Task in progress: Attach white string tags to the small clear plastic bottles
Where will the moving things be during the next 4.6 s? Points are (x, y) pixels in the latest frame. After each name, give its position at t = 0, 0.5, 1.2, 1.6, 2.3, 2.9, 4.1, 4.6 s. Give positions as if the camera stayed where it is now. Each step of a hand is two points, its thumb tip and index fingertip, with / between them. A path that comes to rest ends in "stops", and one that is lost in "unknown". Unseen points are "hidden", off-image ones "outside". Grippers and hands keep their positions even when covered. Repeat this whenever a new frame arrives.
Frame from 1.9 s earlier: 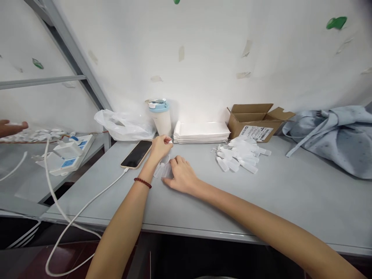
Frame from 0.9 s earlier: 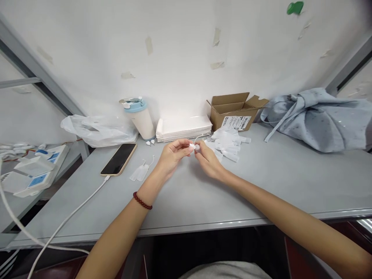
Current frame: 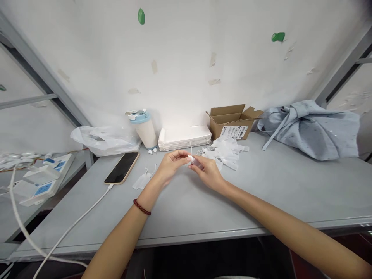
small clear plastic bottle: (195, 161) (192, 162) (192, 163) (193, 160) (193, 158) (193, 159) (206, 157) (206, 166)
small white bottle cap: (191, 158) (189, 161) (189, 162) (187, 159) (187, 159) (188, 158) (203, 152) (202, 161)
left hand: (192, 159)/(191, 156) (192, 156)/(188, 167) (192, 160)/(188, 171) (190, 156)/(187, 164) (191, 158)/(187, 163) (190, 154)/(186, 165) (149, 156)/(154, 151) (148, 157)/(151, 155)
right hand: (190, 165)/(186, 161) (193, 163)/(189, 162) (193, 165)/(187, 163) (191, 164)/(188, 156) (195, 159)/(190, 158) (197, 160)/(190, 157) (203, 154)/(199, 149) (158, 177)/(161, 177)

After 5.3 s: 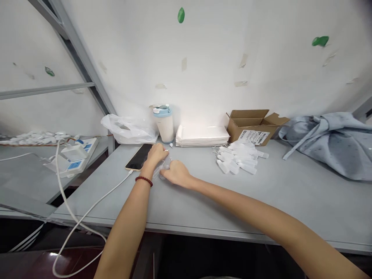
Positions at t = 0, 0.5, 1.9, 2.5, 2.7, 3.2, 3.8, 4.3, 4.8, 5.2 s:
small clear plastic bottle: (164, 166) (186, 162) (208, 158) (211, 158) (213, 160) (210, 157) stops
left hand: (167, 153)/(166, 153) (181, 142)/(176, 145) (205, 159)/(202, 157) (210, 161)/(206, 160) (210, 162)/(207, 160) (207, 158)/(204, 158) (206, 152)/(204, 162) (211, 156)/(204, 161) (208, 152)/(203, 164) (211, 153)/(206, 164)
right hand: (163, 172)/(166, 177) (187, 167)/(190, 171) (210, 156)/(209, 163) (211, 151)/(217, 163) (211, 150)/(216, 162) (211, 153)/(214, 164) (211, 157)/(209, 155) (213, 151)/(216, 161) (213, 155)/(208, 154) (215, 152)/(212, 158)

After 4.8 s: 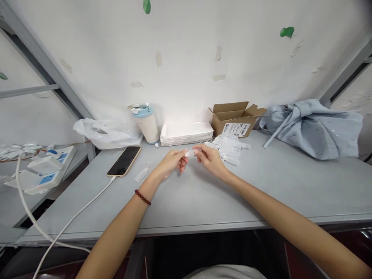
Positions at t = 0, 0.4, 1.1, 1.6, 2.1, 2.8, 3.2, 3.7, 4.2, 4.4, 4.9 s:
small clear plastic bottle: (192, 153) (194, 153) (215, 142) hidden hidden hidden hidden hidden hidden hidden hidden
small white bottle cap: (187, 153) (189, 154) (210, 138) hidden hidden hidden hidden hidden hidden hidden hidden
small clear plastic bottle: (141, 174) (141, 174) (141, 174) (141, 174) (141, 174) (142, 177) (168, 172) (201, 157) (199, 157) (199, 157) (202, 159)
small white bottle cap: (156, 145) (156, 145) (157, 145) (153, 149) (149, 153) (145, 141) (160, 146) (190, 156) (193, 155) (193, 156) (196, 157)
left hand: (191, 149)/(187, 162) (193, 150)/(190, 162) (154, 146)/(156, 144) (151, 155)/(160, 146) (149, 153)/(151, 154) (149, 141)/(146, 143) (158, 137)/(156, 141) (193, 157)/(192, 157) (196, 155)/(194, 156) (197, 157)/(193, 159) (197, 156)/(195, 156)
right hand: (196, 151)/(192, 151) (198, 149)/(196, 155) (214, 139)/(213, 137) (202, 147)/(199, 147) (183, 161)/(181, 162) (143, 175)/(145, 177) (167, 170)/(174, 176) (199, 156)/(200, 162) (197, 160)/(194, 158) (199, 160)/(194, 156) (198, 158)/(195, 164)

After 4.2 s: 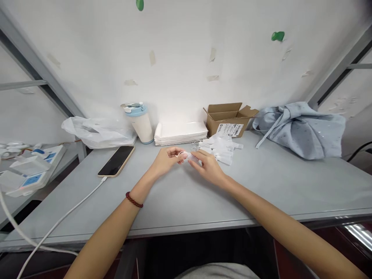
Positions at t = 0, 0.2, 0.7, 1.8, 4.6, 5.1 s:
small clear plastic bottle: (191, 157) (190, 157) (192, 158) (192, 157) (213, 174) hidden
left hand: (190, 155)/(187, 155) (190, 157)/(187, 158) (190, 156)/(189, 156) (191, 155)/(187, 166) (191, 162)/(190, 165) (187, 159)/(186, 162)
right hand: (191, 160)/(188, 158) (192, 159)/(188, 156) (192, 158)/(189, 164) (192, 158)/(191, 162) (199, 168)/(200, 170) (200, 163)/(201, 160)

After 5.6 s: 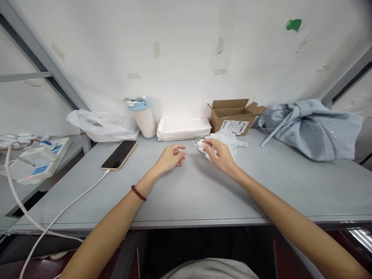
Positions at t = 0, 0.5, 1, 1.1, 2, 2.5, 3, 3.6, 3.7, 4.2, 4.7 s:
clear bottle with white cap and string loop: (205, 153) (201, 150) (199, 150) (200, 150) (200, 152) (200, 155) (200, 157) (199, 155) (198, 156) (197, 155) (170, 148)
left hand: (188, 152)/(187, 150) (187, 145)/(187, 152) (189, 150)/(188, 155) (189, 149)/(188, 155) (190, 150)/(189, 156) (191, 154)/(189, 160) (193, 158)/(192, 164) (192, 152)/(190, 160) (194, 155)/(190, 162) (191, 154)/(188, 159) (167, 147)/(162, 152)
right hand: (205, 146)/(200, 145) (203, 147)/(198, 148) (202, 150)/(196, 150) (202, 150)/(197, 149) (203, 150)/(198, 151) (203, 154)/(199, 156) (202, 156)/(199, 160) (201, 153)/(198, 156) (200, 155)/(198, 157) (198, 154)/(197, 150) (203, 154)/(200, 149)

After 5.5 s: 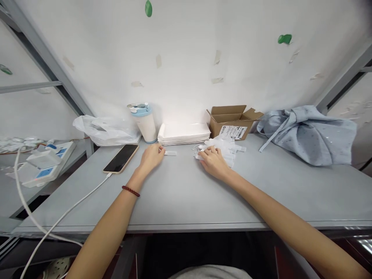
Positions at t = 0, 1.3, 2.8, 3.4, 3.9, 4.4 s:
left hand: (164, 149)/(164, 153) (189, 153)/(185, 159) (187, 152)/(187, 158) (187, 152)/(186, 158) (190, 154)/(188, 160) (192, 156)/(188, 164)
right hand: (202, 159)/(198, 157) (199, 152)/(198, 153) (199, 152)/(197, 157) (198, 152)/(196, 158) (197, 155)/(195, 159) (197, 157)/(195, 163)

